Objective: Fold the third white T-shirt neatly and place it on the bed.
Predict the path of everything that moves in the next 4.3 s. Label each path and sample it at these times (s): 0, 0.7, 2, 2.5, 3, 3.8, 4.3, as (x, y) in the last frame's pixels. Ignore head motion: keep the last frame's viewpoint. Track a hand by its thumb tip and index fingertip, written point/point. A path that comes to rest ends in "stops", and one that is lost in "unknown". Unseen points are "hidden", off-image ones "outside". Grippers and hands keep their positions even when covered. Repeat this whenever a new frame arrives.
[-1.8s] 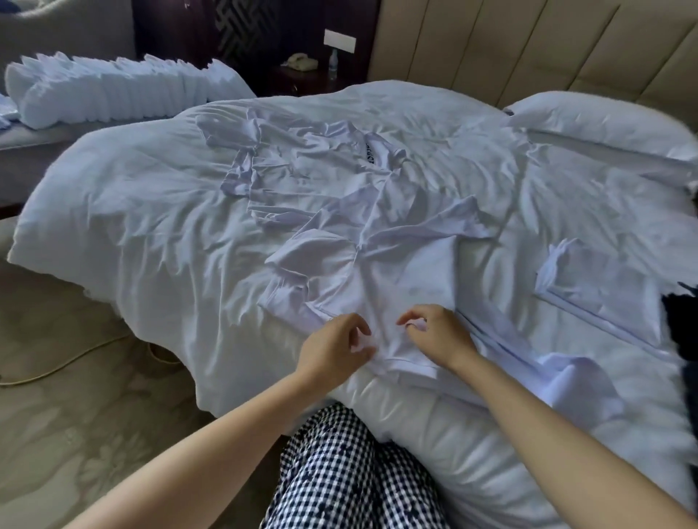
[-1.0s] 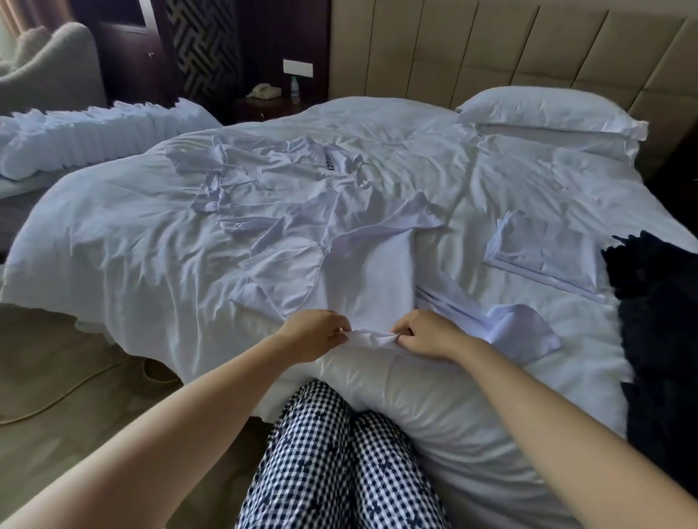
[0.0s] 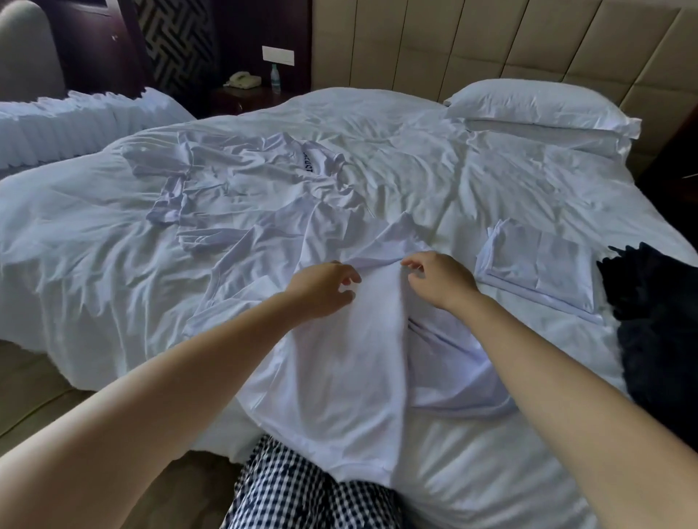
white T-shirt: (344, 344) (355, 311) (310, 323) (304, 350) (294, 341) (300, 330) (335, 347)
left hand: (351, 290)/(359, 277) (357, 258)/(357, 260) (260, 276)/(268, 262) (236, 319)/(227, 291) (237, 305)/(232, 281) (217, 326)/(201, 336) (304, 329)/(288, 326)
right hand: (414, 273)/(401, 262) (417, 241)/(406, 241) (297, 274)/(295, 266) (267, 296)/(282, 290) (249, 285)/(235, 270) (285, 381)/(268, 362) (359, 398)/(335, 396)

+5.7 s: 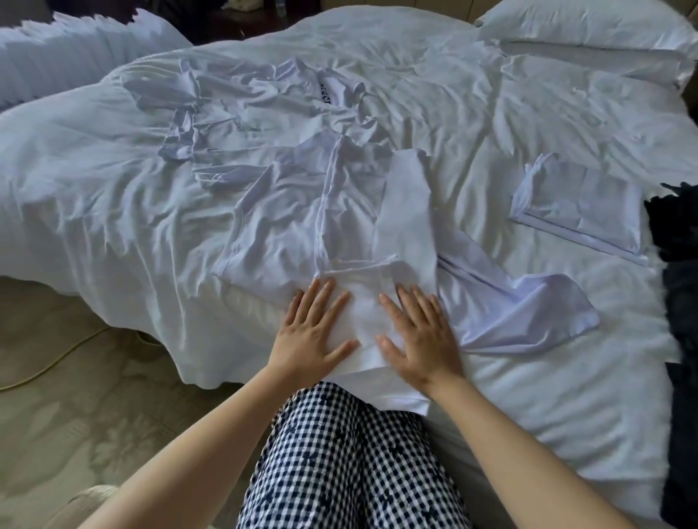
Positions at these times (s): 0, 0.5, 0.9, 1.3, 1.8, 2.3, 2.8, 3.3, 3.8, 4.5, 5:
white T-shirt: (369, 278) (371, 287) (373, 292) (379, 297) (390, 316) (387, 261) (382, 256) (384, 251) (385, 249) (383, 268) (409, 246)
left hand: (357, 338)/(344, 289) (325, 354)/(297, 334) (314, 355)/(299, 336) (314, 398)/(328, 358) (334, 357)/(327, 365) (343, 219)/(334, 233) (347, 220)/(332, 227) (326, 259)/(317, 244) (335, 292)/(336, 276) (334, 333)/(342, 304) (345, 241)/(343, 225)
right hand: (379, 338)/(384, 296) (393, 418)/(387, 345) (430, 392)/(390, 353) (421, 379)/(399, 360) (443, 340)/(433, 350) (446, 216)/(440, 240) (419, 225)/(427, 238) (442, 252)/(455, 242) (439, 291)/(432, 280) (441, 340)/(425, 313) (478, 244)/(480, 240)

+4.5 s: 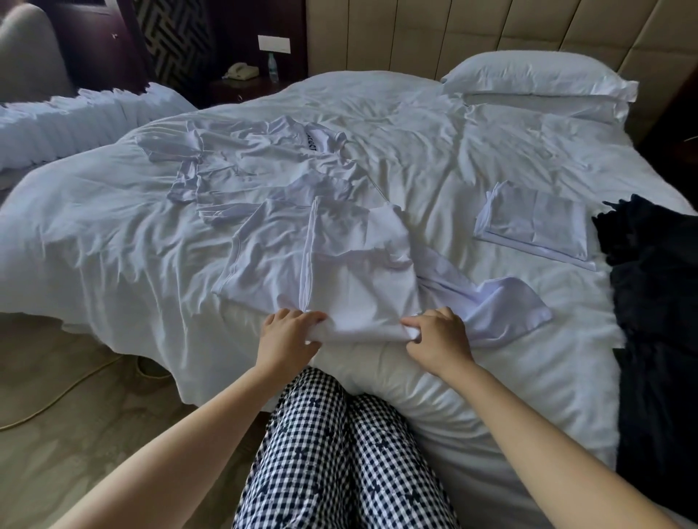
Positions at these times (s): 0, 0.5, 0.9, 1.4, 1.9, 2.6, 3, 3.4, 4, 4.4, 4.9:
white T-shirt: (360, 278) (374, 252) (390, 196) (393, 206) (410, 177) (381, 308) (376, 321) (377, 320) (379, 312) (381, 312) (473, 254)
left hand: (320, 336)/(326, 311) (321, 249)/(320, 238) (318, 80)/(314, 110) (348, 18)/(342, 57) (349, 77)/(342, 116) (331, 253)/(329, 272) (331, 272)/(325, 277) (330, 274)/(322, 268) (335, 323)/(319, 283) (335, 298)/(322, 257) (430, 233)/(422, 200)
right hand: (414, 338)/(399, 316) (430, 248)/(432, 245) (496, 90)/(500, 86) (519, 46)/(514, 54) (523, 92)/(516, 99) (437, 256)/(436, 269) (428, 274)/(430, 275) (423, 273)/(434, 272) (428, 311)/(433, 283) (433, 310)/(424, 284) (530, 257)/(529, 226)

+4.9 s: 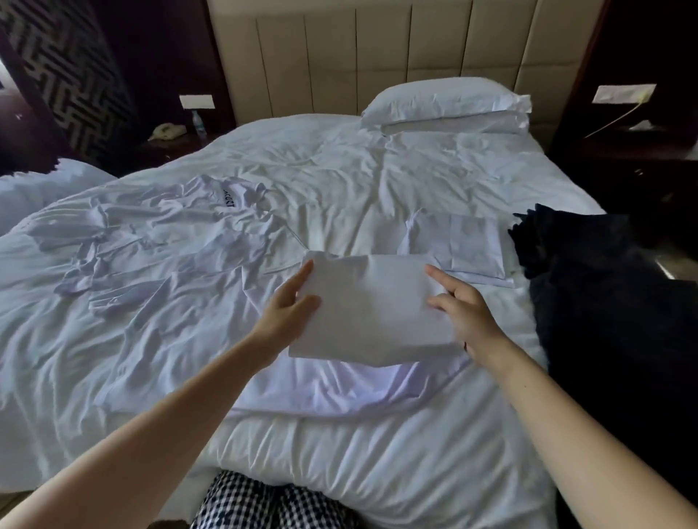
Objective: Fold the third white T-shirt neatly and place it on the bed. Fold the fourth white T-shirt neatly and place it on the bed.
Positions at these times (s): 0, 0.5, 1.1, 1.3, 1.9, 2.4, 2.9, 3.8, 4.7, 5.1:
white T-shirt: (373, 308) (453, 228) (452, 243) stops
white T-shirt with Sakura cartoon print: (300, 382) (300, 382) (300, 382) (300, 382) (300, 382) (300, 382) (300, 382) (323, 351) (331, 333) (311, 315)
left hand: (320, 297)/(309, 260) (409, 221)/(407, 193) (419, 243)/(415, 221) (417, 247)/(411, 227) (368, 303)/(375, 286) (253, 357)/(262, 336) (120, 397)/(125, 372) (126, 398)/(106, 394) (64, 311)/(69, 313) (156, 261)/(153, 276)
right hand: (431, 299)/(424, 266) (497, 228)/(494, 205) (491, 245)/(488, 233) (481, 243)/(487, 231) (416, 304)/(416, 281) (299, 355)/(295, 333) (169, 363)/(163, 346) (145, 334)/(128, 319) (186, 240)/(195, 244) (285, 137)/(286, 149)

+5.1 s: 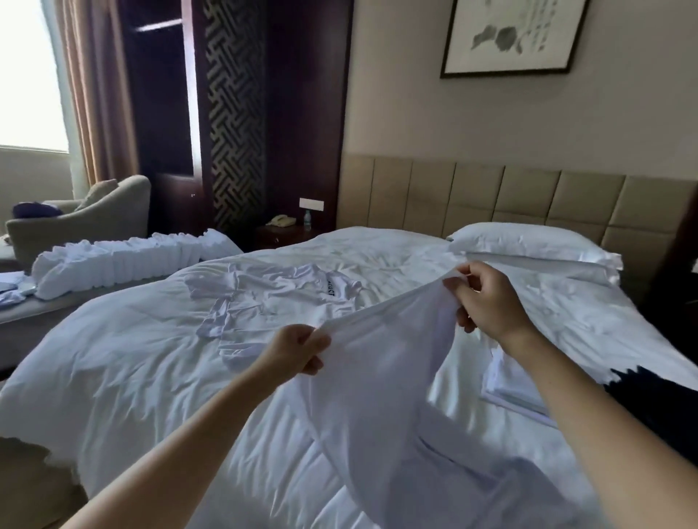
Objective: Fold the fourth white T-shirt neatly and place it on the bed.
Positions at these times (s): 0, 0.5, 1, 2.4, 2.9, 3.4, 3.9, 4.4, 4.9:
white T-shirt with Sakura cartoon print: (387, 414) (397, 340) (412, 256) (380, 293) (371, 383) (369, 402) (365, 405) (352, 392) (351, 384)
left hand: (326, 336)/(322, 348) (376, 184)/(381, 200) (412, 4)/(410, 37) (330, 248)/(330, 246) (311, 452)/(310, 449) (300, 495)/(300, 485) (294, 512)/(305, 494) (235, 419)/(238, 407) (255, 415)/(248, 410)
right hand: (451, 278)/(451, 286) (489, 216)/(491, 227) (512, 52)/(504, 62) (435, 270)/(439, 271) (420, 473)/(420, 480) (422, 526)/(422, 528) (420, 523)/outside (311, 402)/(307, 396) (248, 372)/(260, 362)

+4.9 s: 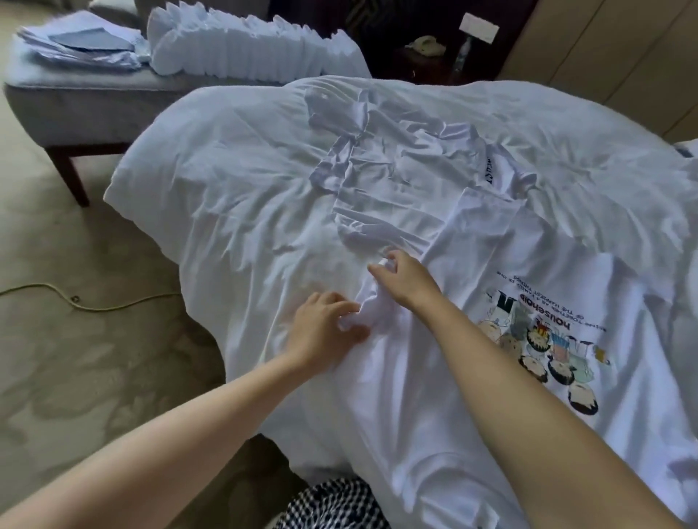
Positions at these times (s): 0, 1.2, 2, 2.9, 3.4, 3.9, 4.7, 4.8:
white T-shirt with Sakura cartoon print: (518, 354) (495, 351) (521, 385) (570, 432) (564, 408) (581, 426) (526, 388) (492, 366)
left hand: (368, 329)/(357, 313) (289, 268)/(282, 268) (343, 354)/(335, 314) outside outside outside (590, 473)/(546, 476) (526, 432)/(498, 446)
right hand: (370, 266)/(384, 253) (346, 276)/(341, 265) (393, 385)/(396, 348) outside outside outside (666, 358)/(648, 340) (561, 304)/(545, 293)

